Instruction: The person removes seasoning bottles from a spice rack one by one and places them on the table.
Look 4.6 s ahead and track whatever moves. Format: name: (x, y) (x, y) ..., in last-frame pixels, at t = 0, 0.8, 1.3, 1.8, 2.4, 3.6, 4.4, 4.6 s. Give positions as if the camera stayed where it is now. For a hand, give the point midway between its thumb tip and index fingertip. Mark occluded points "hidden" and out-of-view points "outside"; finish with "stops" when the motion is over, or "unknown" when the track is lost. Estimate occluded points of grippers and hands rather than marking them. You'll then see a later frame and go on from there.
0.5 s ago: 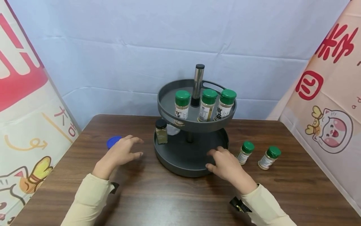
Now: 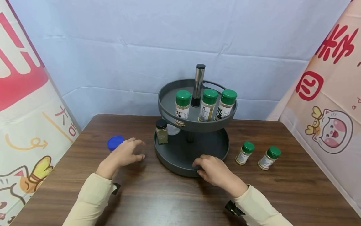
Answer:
left hand: (150, 150) (150, 153) (154, 159) (161, 166) (170, 174) (169, 174) (157, 164) (155, 164)
right hand: (200, 169) (202, 170) (209, 169) (217, 167) (225, 161) (218, 162) (203, 169) (202, 170)

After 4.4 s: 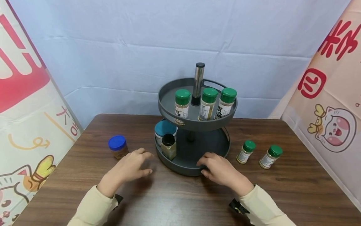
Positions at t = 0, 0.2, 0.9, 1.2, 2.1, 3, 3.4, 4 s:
left hand: (157, 163) (156, 163) (156, 165) (161, 169) (178, 181) (185, 185) (181, 181) (172, 175)
right hand: (203, 168) (202, 169) (203, 169) (207, 168) (220, 163) (225, 161) (220, 162) (213, 163)

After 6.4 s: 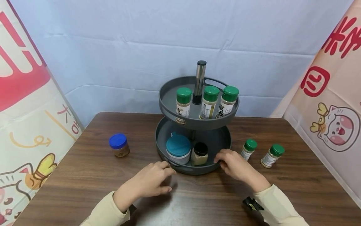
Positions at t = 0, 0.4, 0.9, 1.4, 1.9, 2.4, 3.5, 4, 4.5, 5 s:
left hand: (178, 181) (178, 181) (176, 176) (176, 170) (176, 164) (177, 157) (186, 146) (189, 145) (193, 147) (192, 146)
right hand: (222, 162) (222, 163) (225, 154) (232, 146) stops

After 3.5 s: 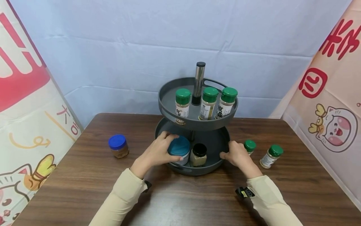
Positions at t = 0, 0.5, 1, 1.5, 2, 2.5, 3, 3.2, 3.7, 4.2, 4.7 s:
seasoning pot with teal lid: (178, 151) (179, 150) (179, 150) (179, 150) (176, 145) (175, 144) (168, 142) (162, 142) (151, 141) (144, 143) (143, 144)
left hand: (185, 147) (188, 145) (192, 147) (192, 147) (189, 140) (189, 137) (181, 136) (175, 136) (164, 135) (156, 137) (155, 139)

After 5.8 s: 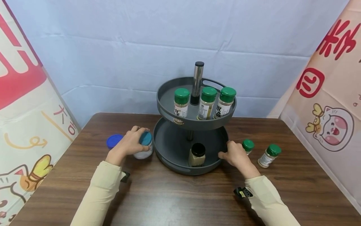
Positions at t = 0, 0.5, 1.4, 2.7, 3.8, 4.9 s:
left hand: (155, 138) (154, 139) (155, 139) (175, 153) (194, 152) (206, 153)

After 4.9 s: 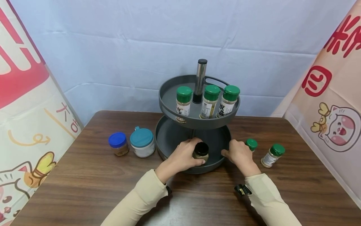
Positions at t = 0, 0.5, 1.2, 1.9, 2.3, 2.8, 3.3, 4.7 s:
square spice jar with black cap: (201, 153) (201, 153) (201, 153) (201, 151) (196, 149) (184, 147) (170, 146) (137, 155)
left hand: (208, 152) (208, 152) (208, 155) (208, 151) (203, 148) (191, 145) (176, 143) (142, 153)

